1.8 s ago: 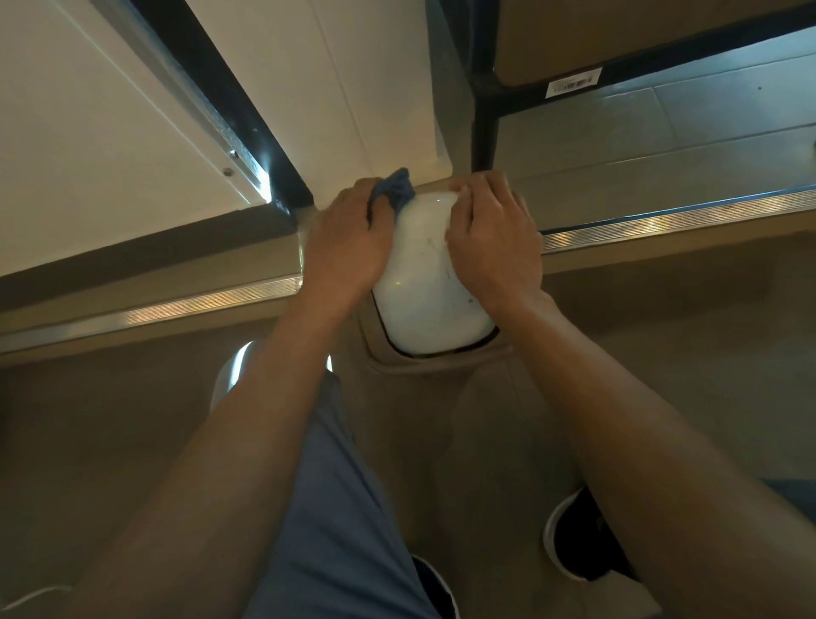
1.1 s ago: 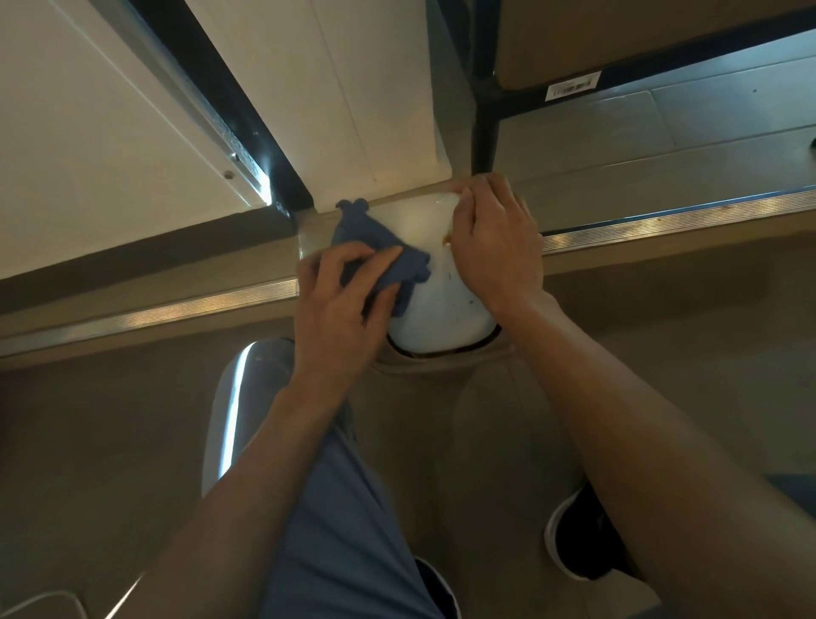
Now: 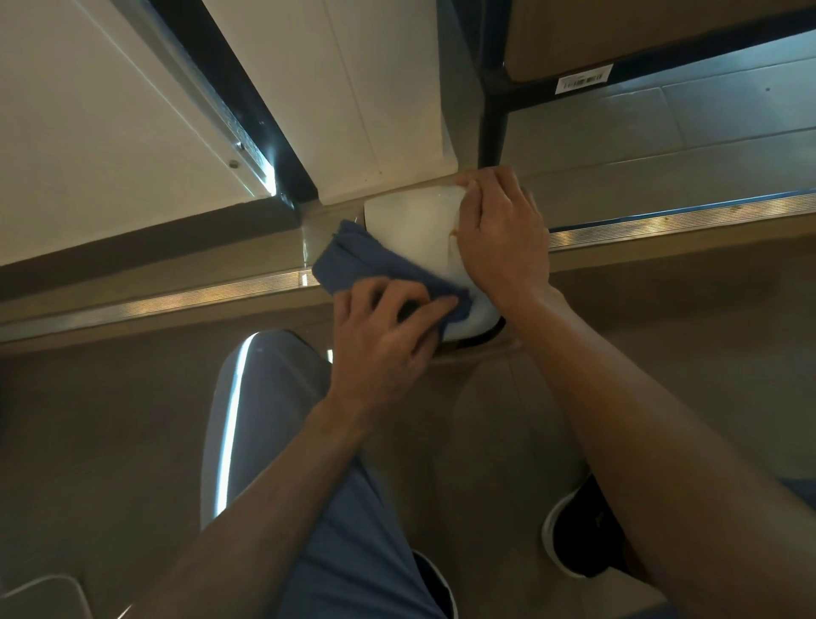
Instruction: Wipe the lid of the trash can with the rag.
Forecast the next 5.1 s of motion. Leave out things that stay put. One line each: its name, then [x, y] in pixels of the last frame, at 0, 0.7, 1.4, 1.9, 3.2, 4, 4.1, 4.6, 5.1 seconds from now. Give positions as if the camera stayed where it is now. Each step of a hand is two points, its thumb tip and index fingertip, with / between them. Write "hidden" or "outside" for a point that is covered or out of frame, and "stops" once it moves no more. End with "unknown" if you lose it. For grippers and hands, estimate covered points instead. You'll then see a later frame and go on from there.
blue rag: [383, 273] [390, 286] [414, 268] [425, 237] [377, 188] [370, 177] [355, 199] [356, 233] [383, 293]
left hand: [433, 311]/[439, 290] [454, 322]/[465, 303] [407, 267]/[414, 239] [414, 241]/[417, 207] [360, 187]/[359, 171] [353, 179]/[368, 188] [341, 215]/[350, 203] [337, 244]/[350, 227] [385, 313]/[344, 280]

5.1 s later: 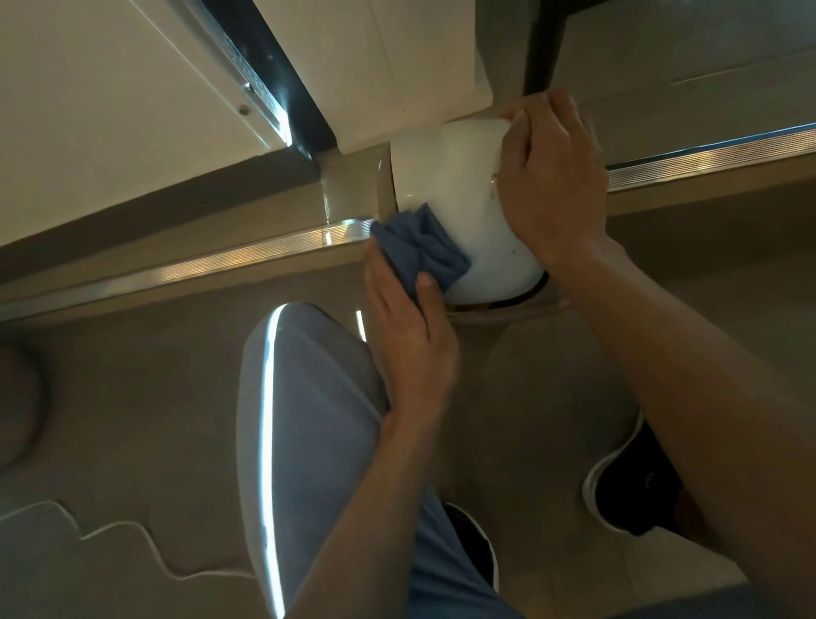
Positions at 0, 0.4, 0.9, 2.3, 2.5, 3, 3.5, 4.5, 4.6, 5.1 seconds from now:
blue rag: [420, 249] [425, 114] [409, 134] [472, 135] [535, 122] [531, 122] [513, 154] [501, 153] [456, 153] [466, 150]
small trash can with white lid: [468, 218] [472, 217] [473, 219] [496, 232] [500, 230] [493, 234] stops
left hand: [423, 271]/[376, 236] [409, 111]/[412, 114] [396, 140]/[390, 127] [464, 107]/[462, 140] [544, 91]/[533, 90] [532, 101]/[526, 108] [498, 140]/[505, 105] [481, 150]/[491, 113] [432, 145]/[444, 136] [437, 146]/[450, 131]
right hand: [523, 116]/[510, 117] [523, 116]/[510, 115] [521, 124]/[505, 122] [571, 146]/[569, 119] [575, 145]/[570, 125] [574, 145]/[568, 129] [576, 142]/[564, 134] [570, 149]/[562, 134] stops

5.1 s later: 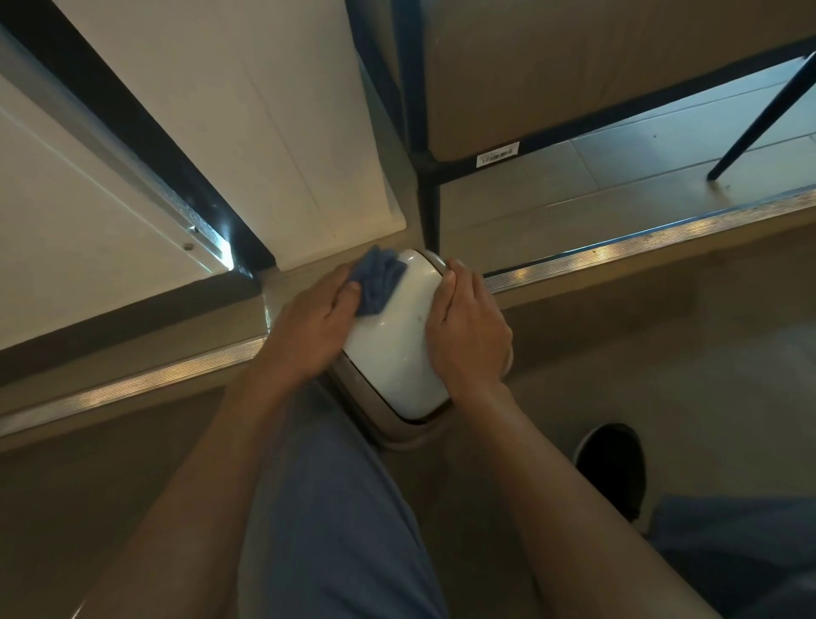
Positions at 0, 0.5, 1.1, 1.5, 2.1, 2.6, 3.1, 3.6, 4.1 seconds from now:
blue rag: [376, 279] [381, 286] [378, 267] [376, 284] [378, 265] [394, 260] [390, 264] [382, 280] [384, 298]
left hand: [351, 280]/[364, 264] [355, 282]/[363, 261] [362, 259]/[372, 262] [360, 284]/[368, 261] [362, 258]/[368, 261] [376, 253]/[380, 260] [375, 260]/[375, 245] [367, 282]/[370, 254] [369, 307]/[375, 268]

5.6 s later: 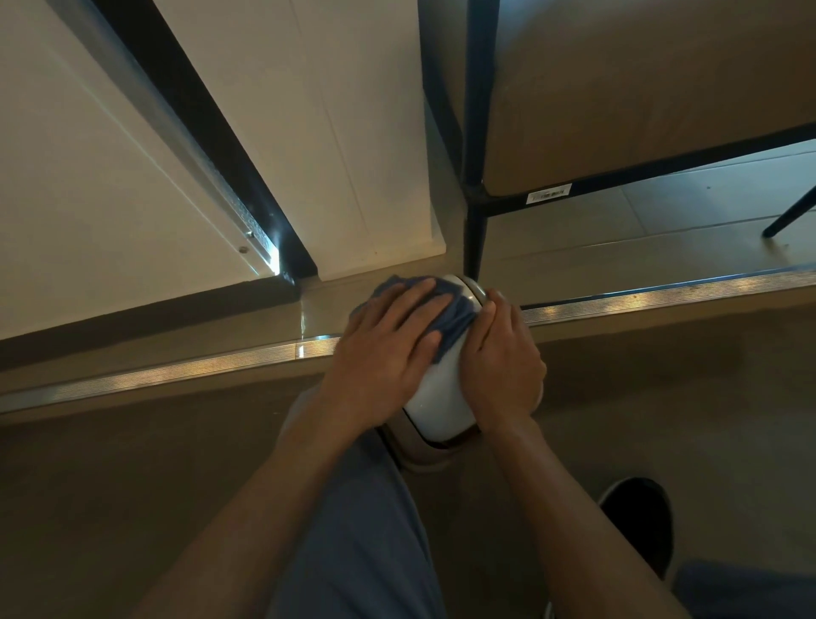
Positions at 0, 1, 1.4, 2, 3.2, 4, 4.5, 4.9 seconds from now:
blue rag: [433, 313] [453, 288] [440, 273] [451, 276] [469, 307] [440, 268] [478, 275] [476, 308]
small trash can with white lid: [436, 368] [437, 370] [435, 367] [435, 370] [453, 371] [439, 366] [436, 361] [434, 360]
left hand: [432, 331]/[439, 294] [461, 310]/[463, 278] [430, 271]/[434, 266] [442, 289]/[441, 266] [461, 314]/[438, 274] [388, 318]/[390, 301] [388, 321]/[387, 301] [381, 321]/[382, 301]
right hand: [493, 305]/[490, 292] [491, 305]/[485, 300] [493, 305]/[491, 289] [491, 304]/[489, 291] [526, 289]/[530, 265] [464, 263]/[458, 277] [494, 296]/[485, 298] [469, 264]/[460, 284]

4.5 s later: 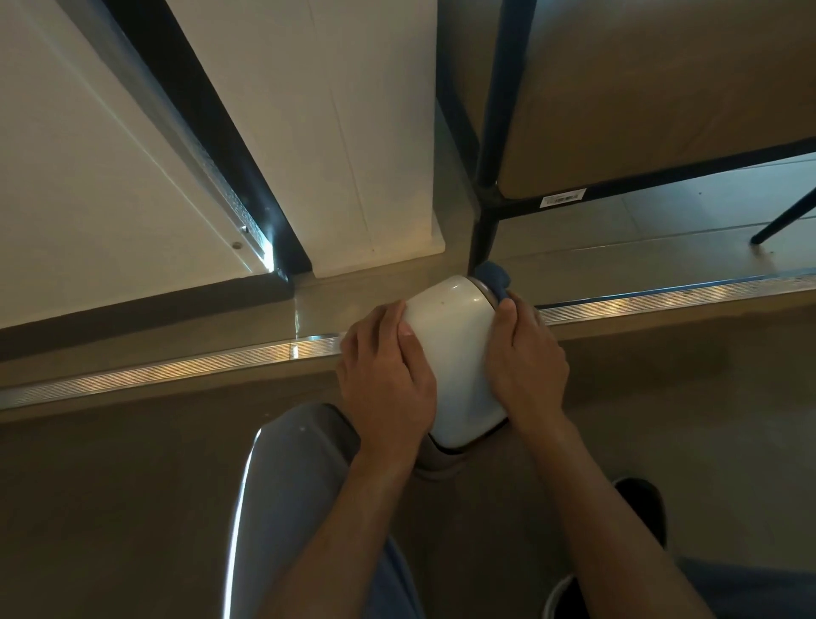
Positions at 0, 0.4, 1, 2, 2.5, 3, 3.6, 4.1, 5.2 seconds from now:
blue rag: [491, 279] [487, 313] [443, 288] [467, 309] [475, 316] [476, 312] [467, 315] [472, 307] [478, 311]
right hand: [509, 302]/[497, 303] [481, 268]/[470, 288] [450, 313]/[425, 289] [483, 269]/[469, 276] [496, 276]/[486, 305] [500, 282]/[488, 307] [475, 271]/[467, 283] [465, 263]/[450, 264] [499, 299]/[497, 287]

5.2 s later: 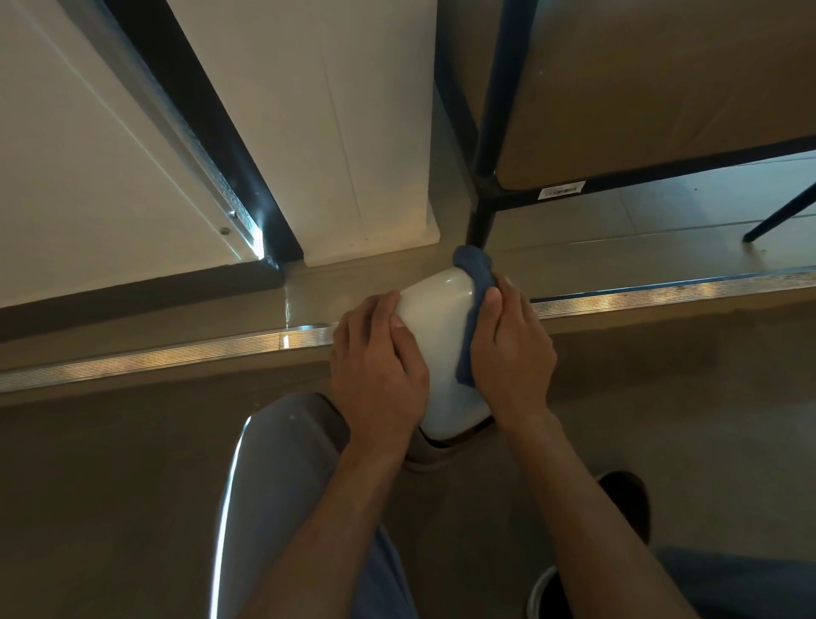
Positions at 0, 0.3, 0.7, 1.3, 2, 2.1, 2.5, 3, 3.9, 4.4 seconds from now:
blue rag: [473, 304] [430, 304] [434, 299] [435, 283] [507, 346] [499, 330] [509, 344] [507, 325] [459, 271] [453, 295]
small trash can with white lid: [442, 360] [439, 360] [444, 358] [443, 357] [446, 356] [447, 355] [443, 352] [443, 343] stops
right hand: [495, 292]/[493, 279] [433, 250]/[437, 266] [434, 259]/[436, 276] [445, 284]/[444, 268] [533, 341]/[521, 325] [526, 306]/[504, 313] [532, 344]/[516, 338] [538, 322]/[512, 330] [437, 312]/[444, 270] [468, 248]/[466, 251]

